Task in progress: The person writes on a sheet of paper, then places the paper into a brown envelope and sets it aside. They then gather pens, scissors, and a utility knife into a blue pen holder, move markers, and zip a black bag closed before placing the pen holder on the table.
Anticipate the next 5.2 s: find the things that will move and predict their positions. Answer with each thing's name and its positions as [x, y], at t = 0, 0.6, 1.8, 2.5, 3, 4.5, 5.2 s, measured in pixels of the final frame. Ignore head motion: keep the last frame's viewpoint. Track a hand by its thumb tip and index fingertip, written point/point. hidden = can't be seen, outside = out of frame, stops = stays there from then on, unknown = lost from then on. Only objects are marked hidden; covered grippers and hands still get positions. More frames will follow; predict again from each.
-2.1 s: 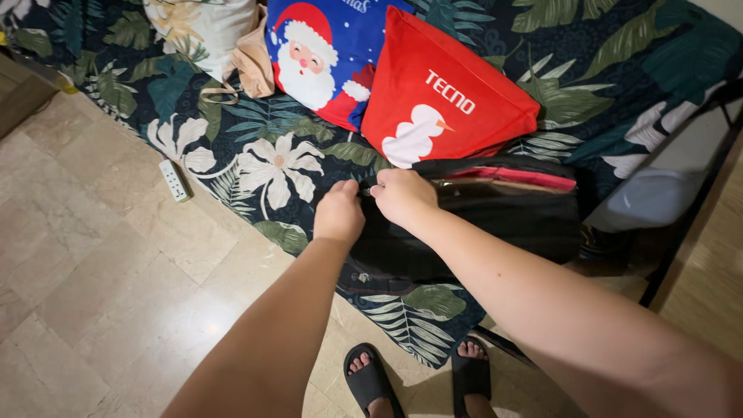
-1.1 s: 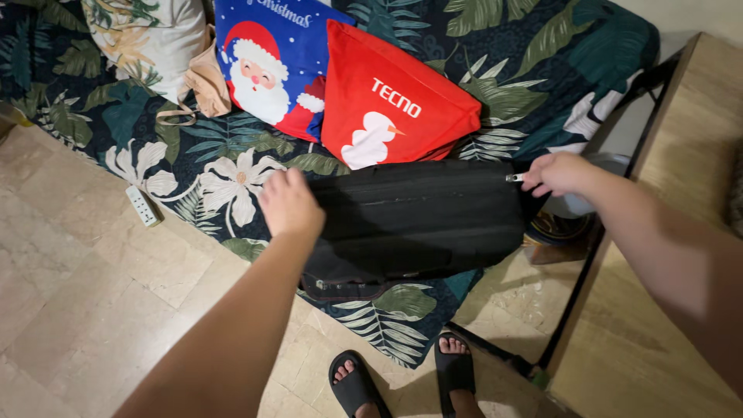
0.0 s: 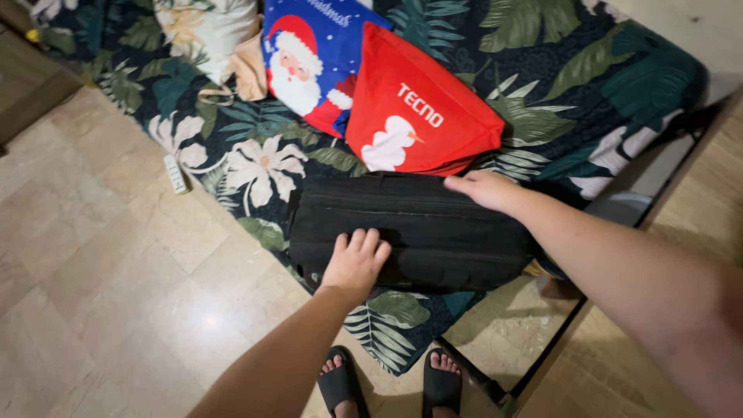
black laptop bag: [409, 235] [399, 236] [407, 282] outside hidden outside outside
left hand: [372, 268]/[385, 240] [372, 250]/[372, 253] [400, 192]/[405, 174] unknown
right hand: [450, 187]/[456, 184] [427, 227]/[426, 205] [412, 199]/[401, 173] unknown

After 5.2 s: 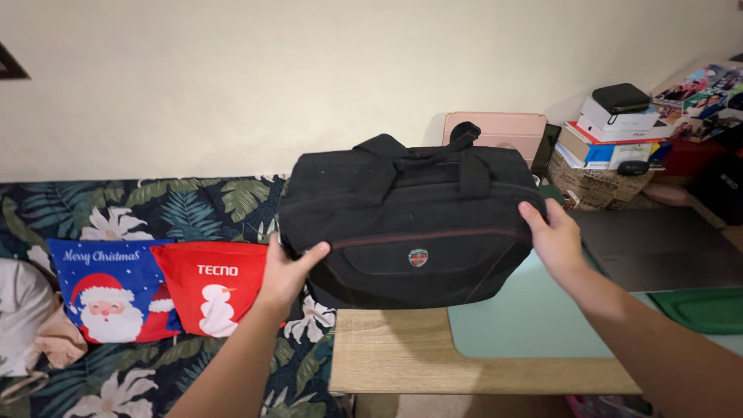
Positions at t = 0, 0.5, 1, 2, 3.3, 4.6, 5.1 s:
black laptop bag: [409, 228] [440, 262] [428, 247] [434, 267] stops
blue WIKO pen holder: [720, 180] [720, 180] [720, 180] [720, 180] [720, 180] [720, 180] [737, 174]
left hand: [323, 244]/[303, 227] [351, 187]/[307, 202] [361, 194]/[322, 198] [326, 264]/[313, 289] [477, 226]/[458, 189] [604, 139]/[585, 112] [579, 158]/[559, 137]
right hand: [523, 204]/[527, 210] [540, 186]/[553, 207] [505, 184]/[498, 198] [516, 224]/[506, 242] [572, 232]/[588, 204] [734, 182]/outside [737, 181]/outside

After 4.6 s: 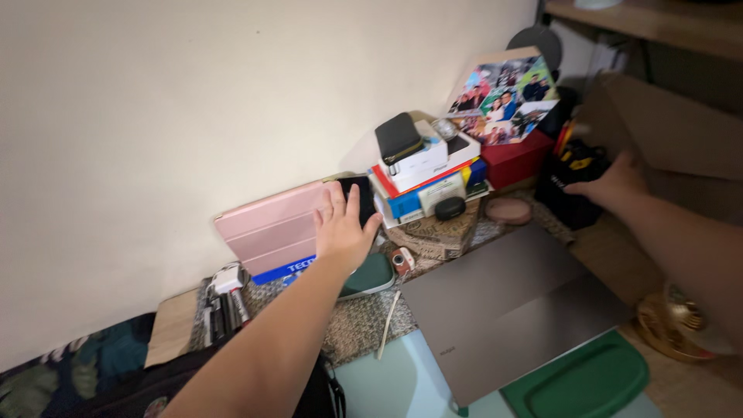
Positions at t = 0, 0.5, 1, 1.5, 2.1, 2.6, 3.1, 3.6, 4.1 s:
blue WIKO pen holder: [571, 186] [572, 176] [532, 208] [373, 386] outside outside [395, 364] [394, 365] [384, 371]
left hand: [381, 217]/[353, 186] [364, 248]/[338, 223] [320, 289]/[290, 262] outside/[152, 396] outside outside outside outside outside
right hand: [570, 190]/[625, 158] [575, 183]/[620, 164] [536, 208]/[601, 182] [370, 395]/[425, 357] outside/[411, 415] outside/[410, 402] [430, 368]/[410, 322] [430, 356]/[409, 323] [416, 396]/[426, 320]

